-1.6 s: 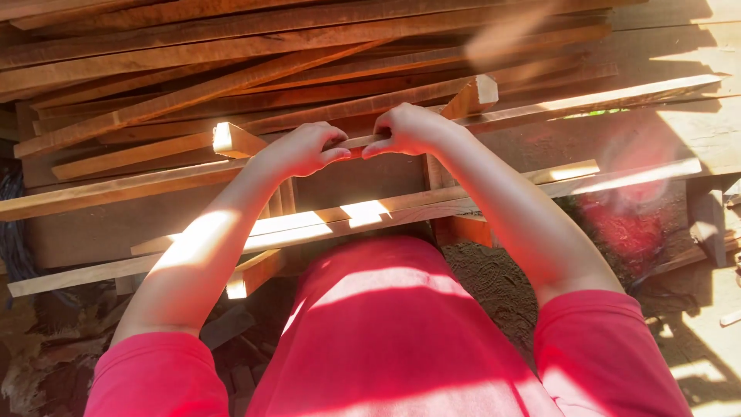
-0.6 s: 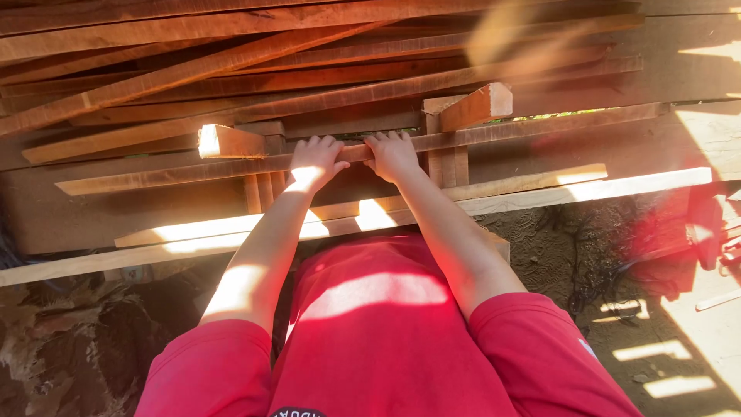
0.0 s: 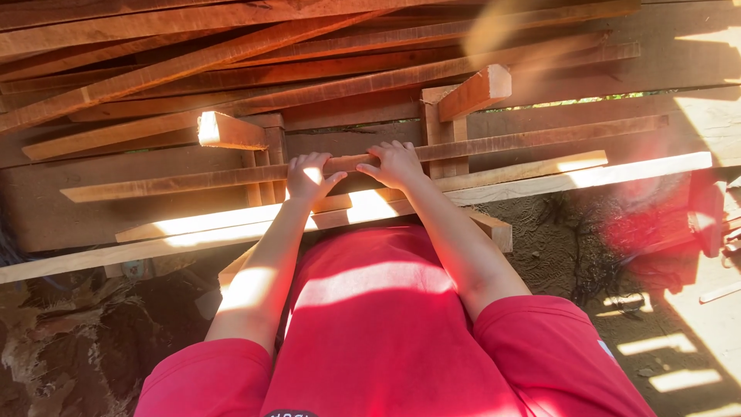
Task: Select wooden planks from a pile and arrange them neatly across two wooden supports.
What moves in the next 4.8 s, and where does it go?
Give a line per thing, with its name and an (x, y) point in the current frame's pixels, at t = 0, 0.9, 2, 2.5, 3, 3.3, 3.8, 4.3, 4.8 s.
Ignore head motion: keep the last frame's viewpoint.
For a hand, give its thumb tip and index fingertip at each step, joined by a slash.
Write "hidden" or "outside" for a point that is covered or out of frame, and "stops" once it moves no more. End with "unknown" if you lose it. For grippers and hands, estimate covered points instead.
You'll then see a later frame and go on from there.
reddish-brown wooden plank with angled end: (365, 162) (371, 181) (373, 179) (367, 179) (366, 181) (367, 180) (365, 157) (368, 159) (368, 179)
left hand: (343, 175)/(329, 158) (355, 228)/(353, 193) (354, 220)/(352, 201) (354, 220)/(353, 200) (353, 230)/(350, 197) (357, 225)/(354, 201) (356, 222)/(357, 203) (359, 222)/(356, 202) (358, 222)/(353, 196)
right hand: (357, 167)/(369, 155) (373, 179)/(376, 178) (365, 177)/(370, 174) (373, 180)/(377, 174) (376, 181)/(381, 177) (375, 177)/(376, 175) (362, 162)/(372, 156) (351, 168)/(358, 152) (366, 189)/(364, 175)

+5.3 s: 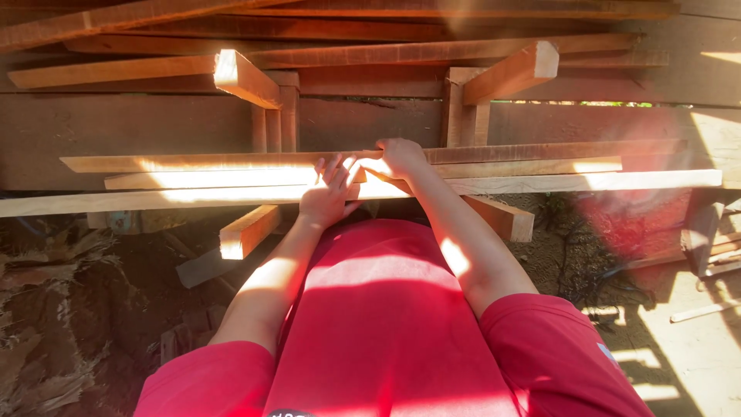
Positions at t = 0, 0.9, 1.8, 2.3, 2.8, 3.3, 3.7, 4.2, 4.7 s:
reddish-brown wooden plank with angled end: (373, 159) (376, 158) (379, 156) (382, 157) (395, 154) stops
orange-brown wooden plank: (330, 56) (330, 56) (330, 56) (330, 56) (363, 43) (368, 32) outside (398, 113) (377, 100)
left hand: (363, 202)/(358, 163) (368, 205)/(355, 163) (366, 201)/(349, 153) (371, 180)/(353, 152) (330, 70)/(316, 43) (313, 59)/(306, 33) outside (336, 137)/(329, 112) (348, 118)/(344, 99)
right hand: (380, 162)/(386, 156) (381, 159)/(387, 156) (382, 165)/(382, 150) (384, 159)/(386, 155) (395, 71)/(400, 43) (411, 46)/(414, 27) outside (449, 138)/(473, 120) (416, 117)/(427, 106)

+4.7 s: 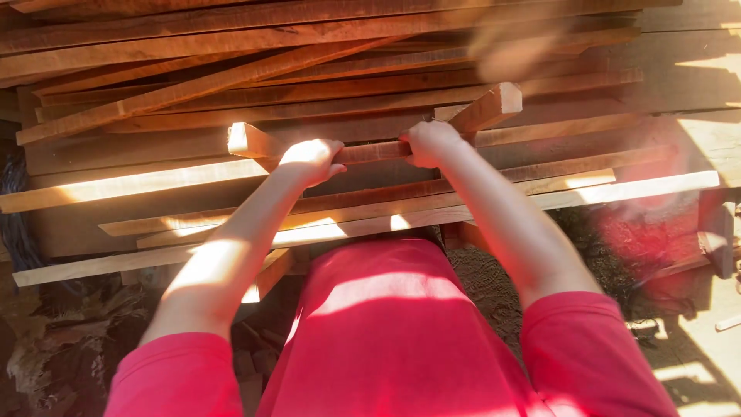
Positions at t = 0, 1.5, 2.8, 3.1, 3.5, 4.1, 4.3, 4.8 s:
orange-brown wooden plank: (365, 153) (375, 155) (374, 159) (375, 158) (368, 158) (377, 167) (369, 179) (373, 197)
left hand: (343, 170)/(339, 154) (386, 211)/(377, 186) (394, 242)/(397, 190) (386, 211)/(369, 190) (393, 192)/(380, 194) (377, 245)/(367, 225) stops
right hand: (405, 162)/(414, 150) (377, 158)/(388, 150) (379, 163)/(390, 153) (380, 161)/(391, 152) (377, 162)/(388, 153) (377, 169)/(388, 158) (379, 182)/(386, 168) (374, 189)/(380, 176)

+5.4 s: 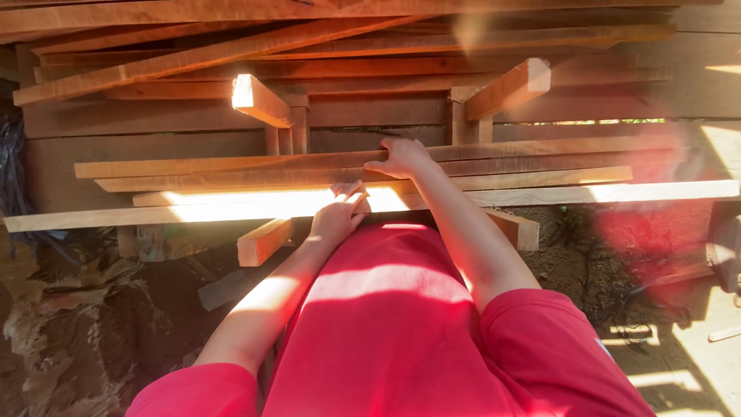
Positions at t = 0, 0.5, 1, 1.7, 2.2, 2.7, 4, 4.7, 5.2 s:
reddish-brown wooden plank with angled end: (391, 171) (391, 171) (391, 171) (373, 144) (394, 163) (386, 131) (388, 131) (390, 130) (385, 155)
orange-brown wooden plank: (376, 159) (364, 151) (357, 117) (359, 140) (359, 140) (359, 140) (379, 174) stops
left hand: (366, 216)/(364, 194) (364, 218)/(362, 197) (365, 216)/(364, 195) (369, 216)/(366, 196) (365, 215)/(361, 184) (363, 216)/(362, 188) (366, 220)/(360, 180) stops
right hand: (366, 165)/(384, 148) (360, 170)/(388, 154) (362, 145)/(378, 150) (366, 158)/(384, 135) (366, 176)/(380, 164) (369, 146)/(369, 119) (380, 174)/(384, 169) (371, 125)/(382, 113) (366, 156)/(387, 146)

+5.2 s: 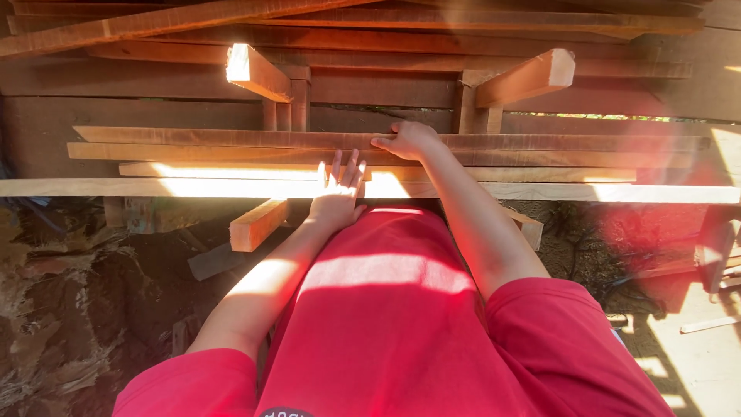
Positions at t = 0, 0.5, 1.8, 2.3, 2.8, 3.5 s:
right hand: (372, 142)/(394, 132) (365, 152)/(397, 139) (368, 149)/(390, 136) (379, 157)/(400, 125) (388, 156)/(403, 125) (384, 139)/(410, 125)

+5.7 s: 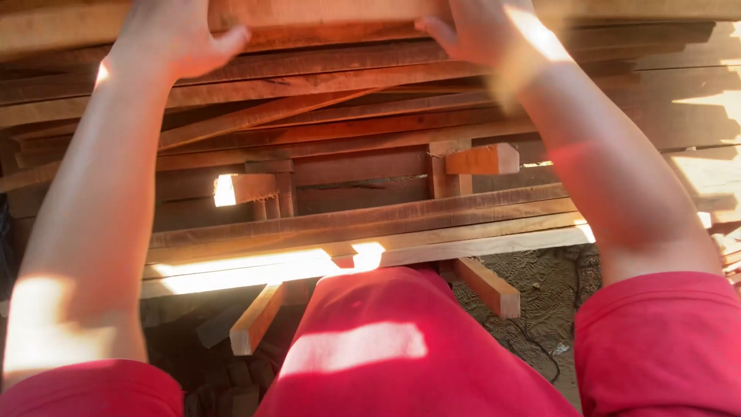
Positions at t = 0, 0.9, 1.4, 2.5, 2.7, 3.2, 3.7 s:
light tan wooden plank: (336, 14) (365, 209) (356, 200) (358, 241) (360, 257) (360, 264) (361, 270)
left hand: (236, 35)/outside (314, 229)/(309, 204) (319, 210)/(316, 196) (350, 258)/(334, 241) (350, 269)/(337, 248) (351, 284)/(339, 252) (346, 285)/(340, 261)
right hand: (426, 21)/(443, 5) (404, 213)/(416, 192) (367, 198)/(391, 188) (370, 253)/(376, 231) (380, 260)/(375, 242) (388, 268)/(376, 252) (379, 284)/(379, 266)

